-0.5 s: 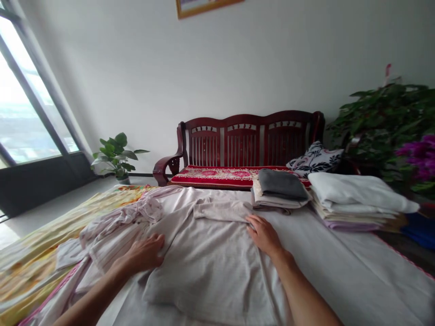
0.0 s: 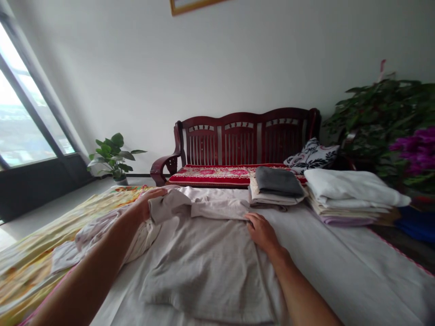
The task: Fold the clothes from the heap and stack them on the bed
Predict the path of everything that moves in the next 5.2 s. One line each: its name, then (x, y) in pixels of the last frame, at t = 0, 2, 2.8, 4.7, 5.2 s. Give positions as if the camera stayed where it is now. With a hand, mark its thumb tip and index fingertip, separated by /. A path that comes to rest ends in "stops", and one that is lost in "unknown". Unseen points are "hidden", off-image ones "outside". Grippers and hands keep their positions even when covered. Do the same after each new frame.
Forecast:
light grey long-sleeved shirt: (206, 252) (209, 251) (208, 253) (216, 215) (210, 217)
right hand: (250, 223)/(243, 216) (260, 232)/(251, 225) (274, 290)/(257, 284) (254, 221)/(253, 213) (226, 216)/(224, 202)

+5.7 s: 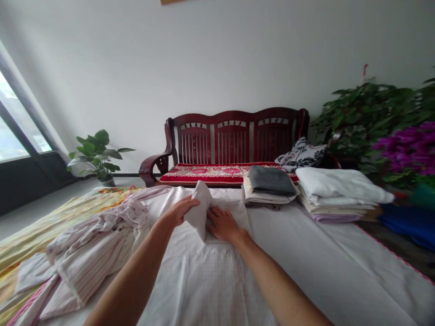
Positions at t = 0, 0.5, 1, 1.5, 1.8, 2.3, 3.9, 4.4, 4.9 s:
light grey long-sleeved shirt: (209, 216) (228, 216) (228, 217) (229, 218) (232, 218) (231, 217) hidden (342, 173) (333, 174)
right hand: (209, 224)/(206, 213) (253, 203)/(249, 198) (244, 217)/(240, 207) (246, 219)/(242, 205) (244, 219)/(245, 200) (247, 208)/(235, 207) unknown

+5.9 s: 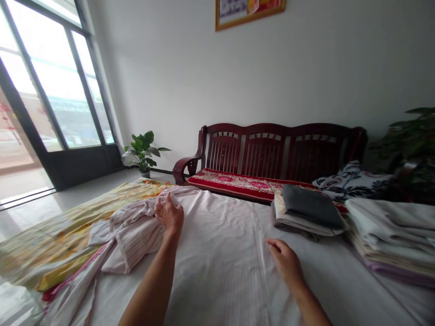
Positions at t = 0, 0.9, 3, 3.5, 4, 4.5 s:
pale pink patterned pants: (160, 206) (194, 224) (266, 240) (263, 247) (265, 243) (265, 241)
left hand: (178, 205)/(168, 194) (230, 220)/(232, 222) (194, 224)/(200, 225) (193, 222)/(190, 213) (196, 212)/(193, 211) (193, 207)/(193, 205)
right hand: (271, 245)/(266, 241) (257, 249)/(256, 233) (346, 253)/(346, 251) (342, 254)/(343, 245) (351, 254)/(343, 253) (352, 259)/(352, 255)

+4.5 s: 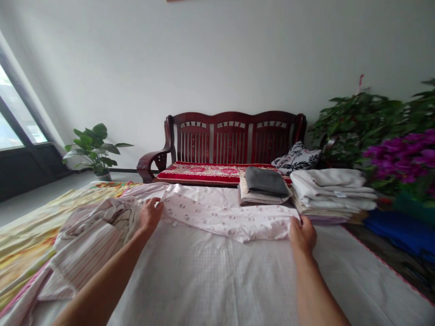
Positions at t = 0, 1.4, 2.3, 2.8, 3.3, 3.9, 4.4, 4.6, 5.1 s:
pale pink patterned pants: (230, 220) (228, 229) (224, 255) (226, 253) (226, 245) (221, 249) stops
left hand: (161, 203)/(161, 201) (137, 229)/(145, 226) (149, 225)/(154, 236) (162, 230)/(166, 220) (162, 207)/(162, 209) (170, 219)/(173, 212) (167, 193)/(167, 192) (170, 196)/(170, 195) (160, 253)/(156, 255)

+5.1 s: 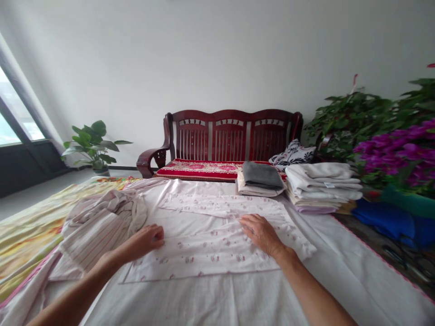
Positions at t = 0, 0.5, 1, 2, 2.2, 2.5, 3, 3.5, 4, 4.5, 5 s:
left hand: (161, 239)/(158, 241) (172, 224)/(181, 218) (193, 252)/(195, 229) (190, 245)/(191, 227) (190, 249)/(190, 226) (185, 247)/(186, 226) (170, 234)/(169, 221) (164, 206)/(166, 206) (165, 196)/(166, 193) (164, 199)/(166, 198) (149, 214)/(147, 215)
right hand: (244, 227)/(238, 222) (244, 228)/(240, 214) (260, 231)/(259, 218) (250, 269)/(246, 273) unknown

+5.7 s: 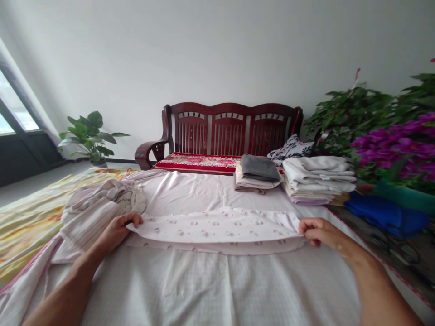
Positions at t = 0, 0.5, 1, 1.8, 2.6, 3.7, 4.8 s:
pale pink patterned pants: (217, 229) (219, 231) (221, 230) (227, 215) (226, 215) (227, 216) (234, 215)
left hand: (132, 230)/(134, 228) (133, 224)/(136, 226) (149, 218)/(145, 220) (168, 204)/(169, 199) (170, 210)/(172, 204) (176, 216)/(180, 205) (192, 198)/(187, 186)
right hand: (306, 235)/(301, 235) (299, 215)/(295, 218) unknown

